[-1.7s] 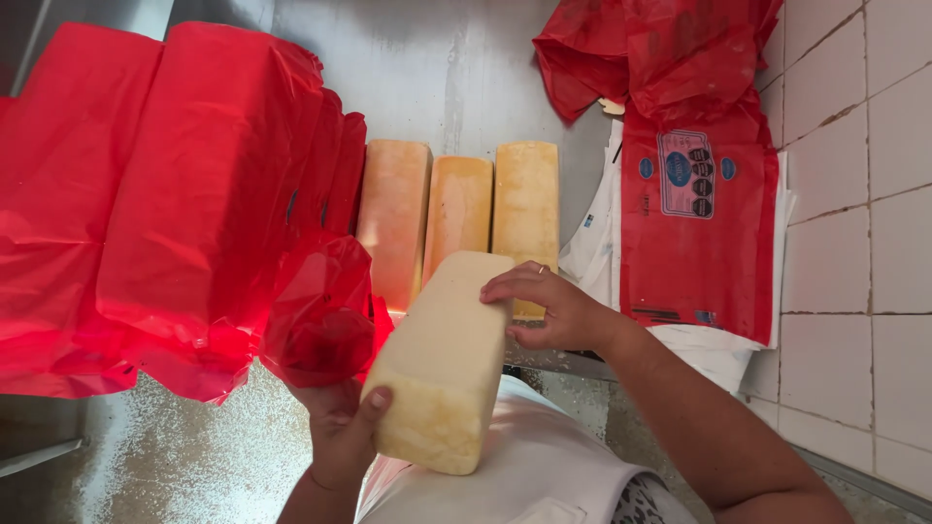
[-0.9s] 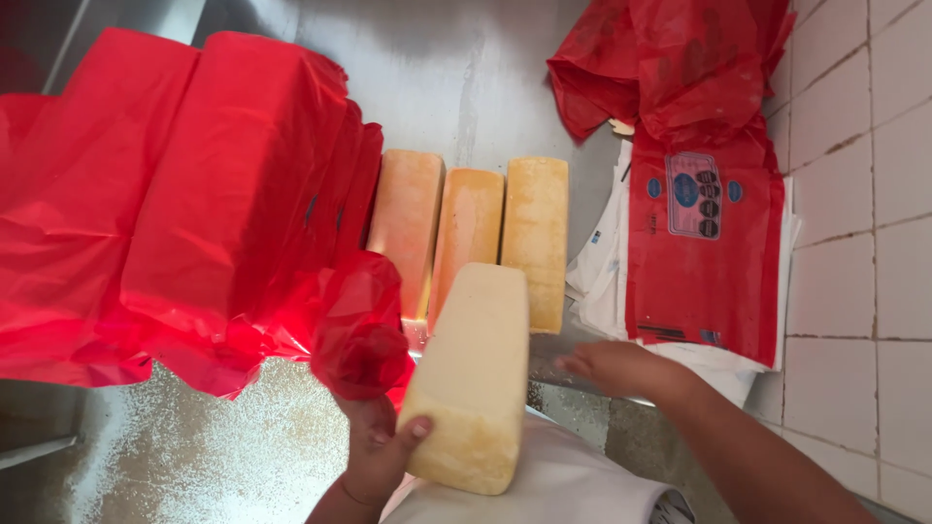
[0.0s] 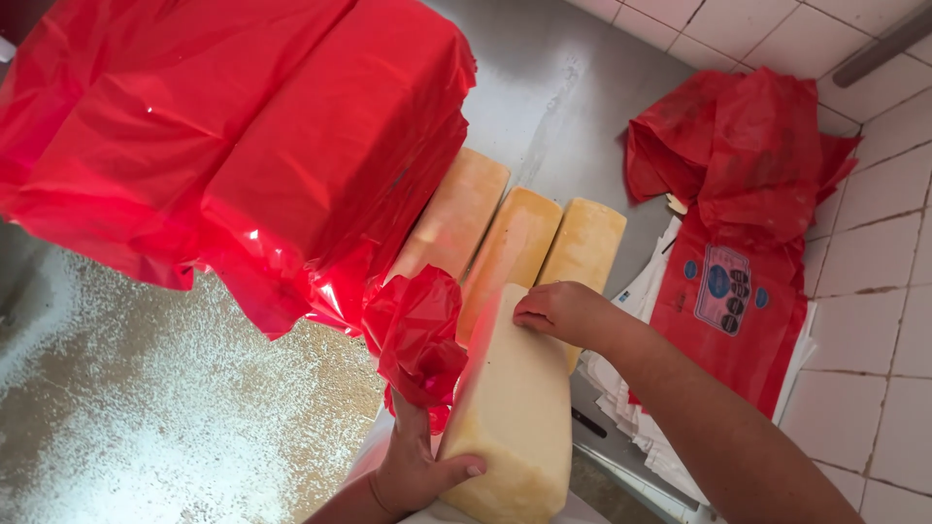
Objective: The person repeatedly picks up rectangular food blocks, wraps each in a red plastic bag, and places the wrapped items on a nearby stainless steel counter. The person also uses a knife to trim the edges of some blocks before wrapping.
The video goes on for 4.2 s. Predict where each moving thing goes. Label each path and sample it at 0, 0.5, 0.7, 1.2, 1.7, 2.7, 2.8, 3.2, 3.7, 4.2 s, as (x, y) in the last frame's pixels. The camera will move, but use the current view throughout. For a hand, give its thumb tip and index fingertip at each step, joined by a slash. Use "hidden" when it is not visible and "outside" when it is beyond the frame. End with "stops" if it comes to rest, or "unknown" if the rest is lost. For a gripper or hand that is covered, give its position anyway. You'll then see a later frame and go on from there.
pale yellow cheese block: (513, 408) (514, 408) (515, 408) (515, 405) (519, 415) (579, 419) (587, 386) (580, 310) (577, 312) (547, 330)
red plastic bag: (417, 338) (420, 338) (423, 338) (419, 334) (427, 333) (529, 251) (562, 222) (593, 197) (627, 218) (594, 227)
left hand: (482, 462)/(431, 364) (484, 464)/(436, 364) (485, 465)/(440, 369) (485, 459)/(439, 358) (494, 456)/(453, 357) (581, 391)/(579, 361) (589, 370)/(610, 316) (594, 315)/(619, 260) (578, 282)/(565, 229) (518, 315)/(511, 279)
right hand: (520, 320)/(519, 322) (512, 297)/(519, 310) (509, 297)/(521, 305) (590, 426)/(630, 440) (500, 354)/(494, 353) (667, 360)/(699, 299) (670, 328)/(718, 262) (599, 259)/(614, 197) (648, 320)/(677, 292) (583, 353)/(596, 342)

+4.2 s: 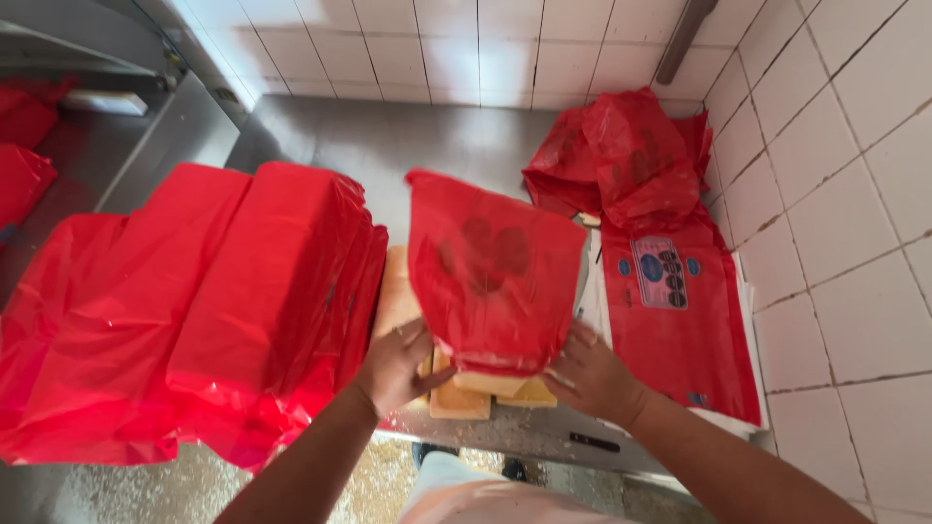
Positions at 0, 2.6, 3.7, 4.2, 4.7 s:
red plastic bag: (492, 274) (93, 326) hidden hidden hidden
left hand: (464, 369)/(445, 341) outside unknown
right hand: (529, 378)/(535, 365) outside unknown

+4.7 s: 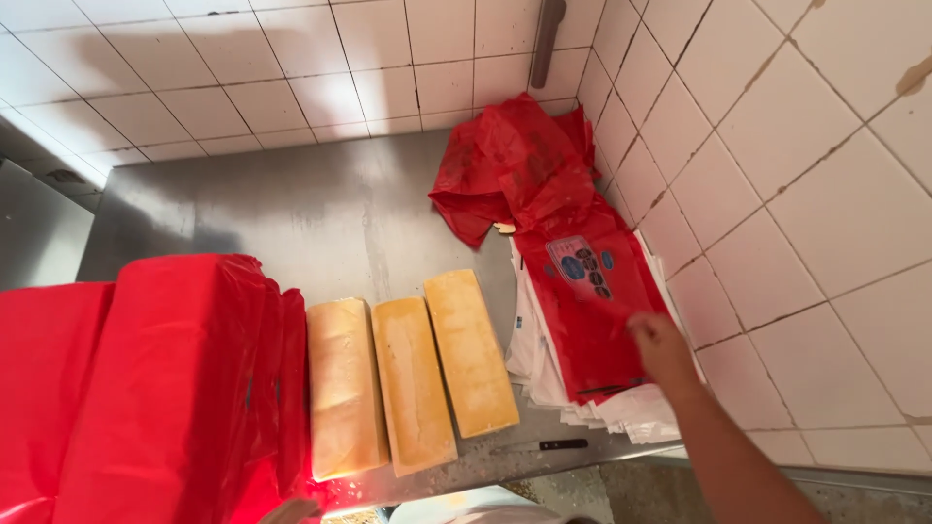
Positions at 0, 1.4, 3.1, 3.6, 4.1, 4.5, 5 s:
red plastic bag with blue label: (597, 303) (488, 446) (139, 512) (228, 484) (319, 413) (326, 407) (225, 357)
yellow cheese block: (470, 352) (470, 352) (471, 345) (501, 346) (499, 389) (486, 372) (394, 383)
right hand: (634, 329)/(630, 326) (477, 494)/(480, 434) (444, 411)/(508, 362) (507, 359)/(487, 364) (507, 442)/(537, 377) (482, 414)/(519, 337) (391, 439)/(387, 336)

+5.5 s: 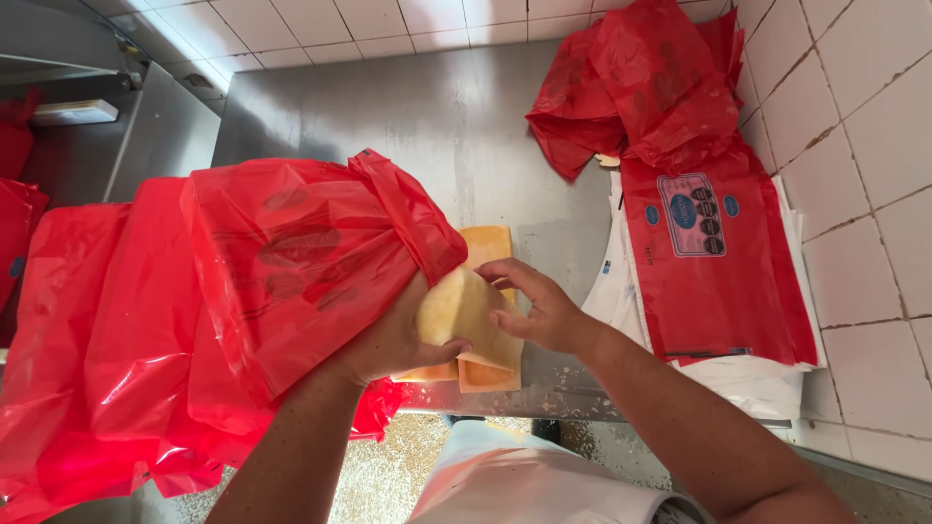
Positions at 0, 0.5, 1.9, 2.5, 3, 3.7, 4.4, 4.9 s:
red plastic bag with blue label: (313, 262) (310, 270) (306, 272) (305, 274) (303, 277) (307, 276) (295, 316) (343, 257)
yellow cheese block: (469, 316) (468, 321) (466, 320) (463, 318) (463, 320) (464, 319) (464, 326) (477, 298)
left hand: (462, 348)/(453, 256) (462, 350)/(453, 265) (448, 347)/(438, 260) (449, 345)/(438, 259) (451, 346)/(433, 255) (456, 343)/(441, 253) (480, 368)/(420, 308) (466, 216)/(450, 251)
right hand: (487, 318)/(478, 272) (487, 315)/(473, 277) (503, 350)/(490, 287) (490, 352)/(489, 286) (550, 396)/(577, 415) (496, 402)/(500, 290) (626, 459)/(655, 475) (596, 381)/(593, 325)

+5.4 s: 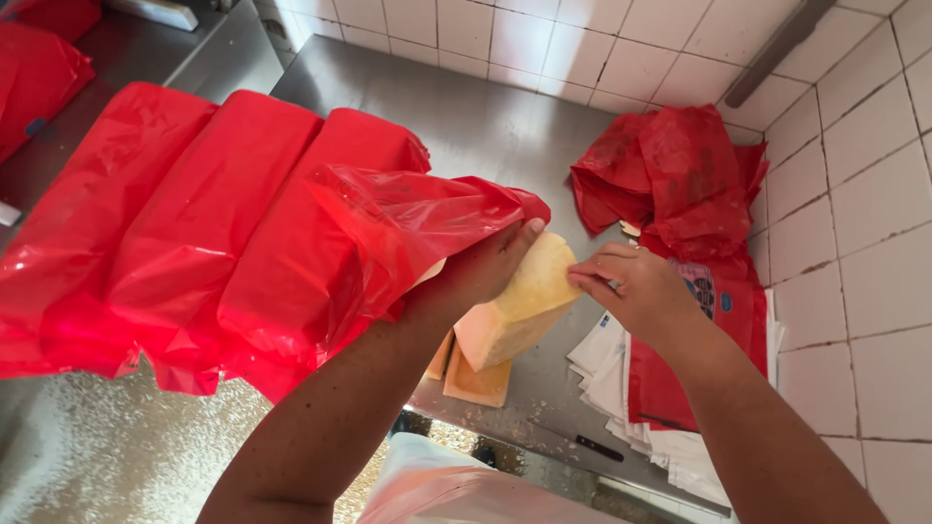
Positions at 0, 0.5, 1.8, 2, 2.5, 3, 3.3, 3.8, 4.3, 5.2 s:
red plastic bag with blue label: (415, 226) (438, 219) (488, 188) (486, 197) (488, 183) (474, 195) (451, 210) (446, 214) (456, 246) (478, 200)
yellow cheese block: (517, 298) (519, 305) (571, 294) (573, 296) (562, 297) (540, 293) (530, 293) (521, 294) (513, 336) (540, 283)
left hand: (539, 225)/(534, 240) (563, 238)/(554, 244) (621, 218)/(591, 211) (619, 217)/(588, 210) (618, 224)/(590, 222) (595, 228)/(567, 221) (568, 240)/(538, 241) (549, 248)/(526, 241) (495, 403)/(526, 312) (561, 302)/(547, 232)
right hand: (575, 278)/(575, 273) (613, 283)/(598, 272) (599, 292)/(613, 241) (604, 291)/(621, 244) (609, 316)/(611, 258) (560, 411)/(576, 406) (558, 346)/(603, 279) (548, 336)/(581, 271) (553, 457)/(564, 440) (542, 373)/(548, 348)

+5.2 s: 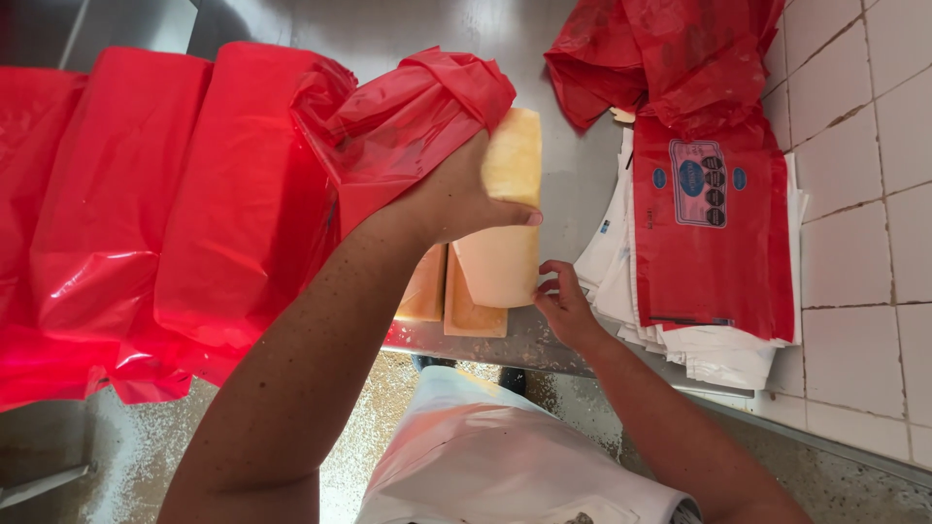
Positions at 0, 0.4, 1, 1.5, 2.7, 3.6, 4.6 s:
red plastic bag with blue label: (408, 128) (397, 128) (393, 134) (401, 123) (410, 131) (428, 134) (420, 124)
yellow cheese block: (501, 211) (501, 207) (508, 202) (507, 196) (524, 203) (544, 204) (537, 218)
left hand: (527, 229)/(501, 148) (535, 198)/(491, 123) (541, 166)/(483, 115) (549, 170)/(489, 100) (572, 160)/(503, 89) (598, 155)/(518, 93) (594, 165)/(539, 105)
right hand: (539, 297)/(542, 270) (544, 310)/(551, 263) (520, 303)/(557, 261) (572, 353)/(574, 371) (549, 283)/(565, 230) (504, 346)/(498, 325) (538, 287)/(573, 248)

